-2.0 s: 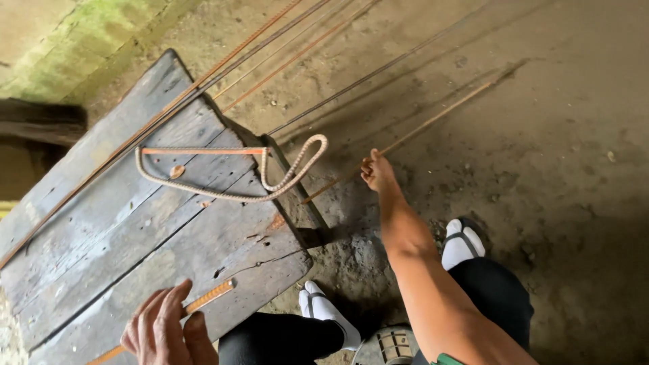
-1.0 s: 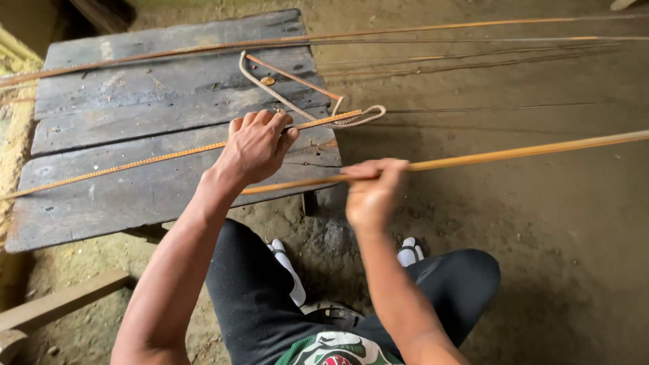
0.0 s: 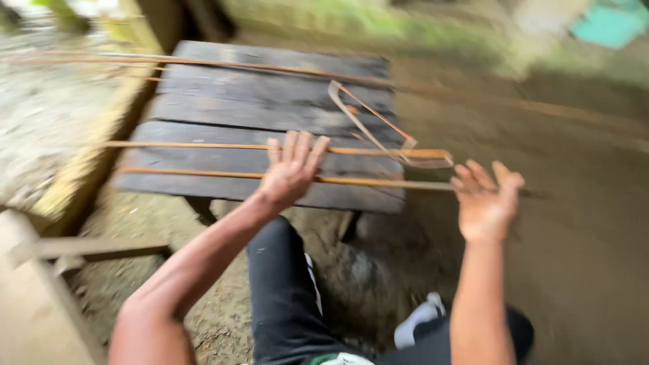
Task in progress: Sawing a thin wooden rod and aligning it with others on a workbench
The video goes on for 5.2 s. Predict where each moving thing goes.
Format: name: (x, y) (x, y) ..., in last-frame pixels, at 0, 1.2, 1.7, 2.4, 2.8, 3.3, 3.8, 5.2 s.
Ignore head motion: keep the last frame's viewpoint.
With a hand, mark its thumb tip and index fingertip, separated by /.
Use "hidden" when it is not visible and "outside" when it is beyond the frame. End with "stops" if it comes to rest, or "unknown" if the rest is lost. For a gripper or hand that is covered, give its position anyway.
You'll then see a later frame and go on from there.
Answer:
shorter rusty ribbed rod: (327, 179) (299, 165) (276, 160) (283, 158) (283, 159) (282, 160) (323, 165) (529, 178)
long rusty ribbed rod: (259, 147) (278, 153) (275, 154) (282, 152) (281, 154) (281, 154) (313, 158) (371, 162)
left hand: (316, 169)/(323, 139) (273, 158)/(264, 154) (261, 162)/(254, 158) (270, 148)/(256, 158) (273, 144)/(255, 158) (270, 143)/(253, 160) (284, 158)/(293, 147) (510, 247)/(518, 221)
right hand: (519, 177)/(495, 166) (466, 184)/(481, 182) (448, 172)/(463, 169) (438, 166)/(452, 160) (436, 169)/(448, 164) (435, 169)/(448, 162) (447, 177)/(432, 168) (512, 155)/(497, 177)

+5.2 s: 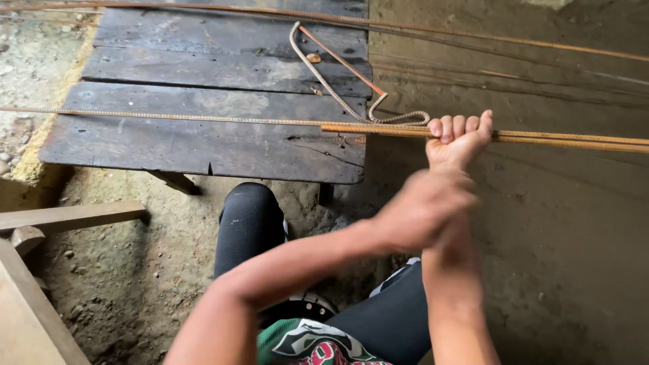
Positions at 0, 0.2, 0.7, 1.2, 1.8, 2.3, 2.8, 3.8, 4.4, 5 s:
shorter rusty ribbed rod: (512, 140) (537, 151) (525, 160) (525, 162) (536, 167) (527, 164) (467, 159) (476, 156) (483, 148) (531, 156)
long rusty ribbed rod: (314, 123) (346, 129) (335, 133) (337, 137) (340, 140) (342, 141) (294, 135) (296, 131) (340, 133) (339, 136)
left hand: (459, 229)/(476, 197) (335, 137)/(344, 126) (332, 134)/(331, 132) (334, 140)/(333, 139) (333, 140)/(330, 134) (336, 138)/(332, 135) (332, 137)/(330, 133) (346, 131)/(333, 136) (338, 129)/(327, 132) (334, 131)/(331, 127)
right hand: (494, 111)/(474, 139) (521, 123)/(501, 150) (503, 133)/(490, 155) (499, 136)/(490, 158) (499, 141)/(491, 160) (503, 138)/(496, 159) (506, 141)/(509, 161) (475, 144)/(477, 143) (533, 124)/(530, 148) (518, 135)/(510, 160)

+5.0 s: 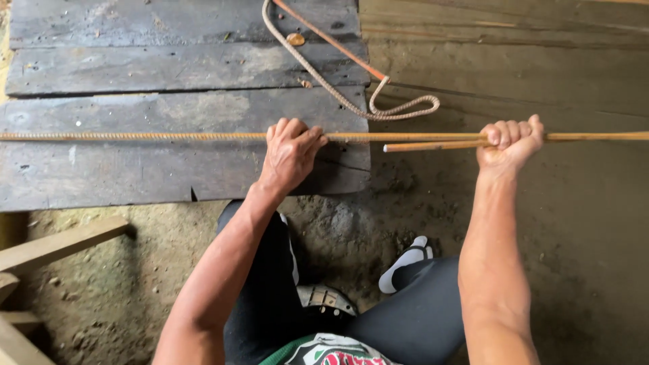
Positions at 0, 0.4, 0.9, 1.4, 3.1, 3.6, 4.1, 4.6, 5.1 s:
shorter rusty ribbed rod: (548, 138) (535, 143) (549, 149) (573, 156) (541, 161) (514, 161) (551, 159) (577, 145) (539, 153)
long rusty ribbed rod: (330, 136) (344, 139) (381, 141) (389, 148) (464, 154) (441, 152) (475, 151) (437, 142) (364, 141)
left hand: (325, 136)/(321, 131) (341, 152)/(338, 115) (387, 154)/(376, 143) (373, 153)/(372, 147) (352, 164)/(345, 156) unknown
right hand: (532, 114)/(523, 143) (518, 122)/(509, 146) (529, 125)/(509, 148) (543, 146)/(506, 149) outside outside outside (533, 125)/(500, 122) (514, 135)/(483, 147)

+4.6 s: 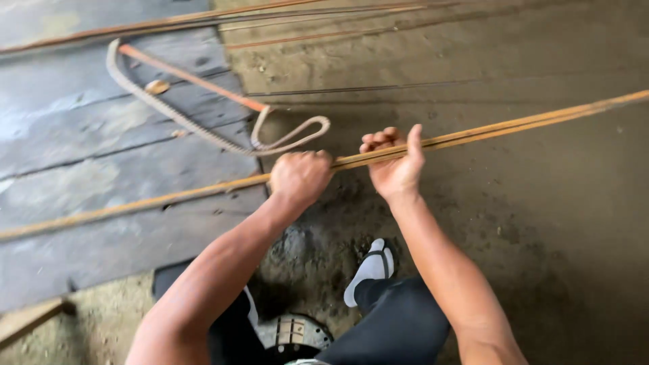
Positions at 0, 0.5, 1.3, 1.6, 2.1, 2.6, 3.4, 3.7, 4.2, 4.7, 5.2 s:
shorter rusty ribbed rod: (467, 140) (427, 160) (431, 153) (429, 155) (411, 159) (404, 162) (408, 160) (442, 156) (437, 159) (435, 158) (438, 166)
long rusty ribbed rod: (335, 163) (266, 176) (267, 177) (266, 178) (250, 184) (252, 184) (253, 184) (266, 184) (268, 186) (260, 183) (261, 189)
left hand: (323, 169)/(318, 173) (326, 165)/(328, 174) (326, 168)/(321, 161) (242, 201)/(222, 173) (253, 199)/(232, 194) (251, 193)/(231, 195) (254, 196)/(230, 196) (252, 200)/(231, 198) (249, 198)/(231, 195) (255, 199)/(231, 197) (258, 203)/(234, 200)
right hand: (421, 127)/(390, 131) (408, 141)/(382, 159) (386, 128)/(383, 154) (383, 132)/(382, 157) (381, 132)/(379, 158) (382, 136)/(379, 162) (383, 134)/(381, 159) (387, 135)/(376, 161) (383, 138)/(374, 162) (384, 134)/(377, 159) (396, 141)/(378, 164)

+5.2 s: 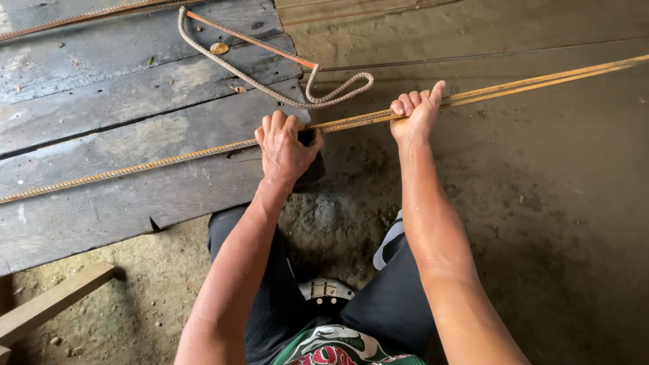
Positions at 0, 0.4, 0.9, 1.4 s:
shorter rusty ribbed rod: (487, 95) (461, 132) (420, 180) (391, 187)
right hand: (443, 81)/(425, 104) (460, 113)/(435, 118) (400, 167)/(381, 180) (317, 111)/(316, 81)

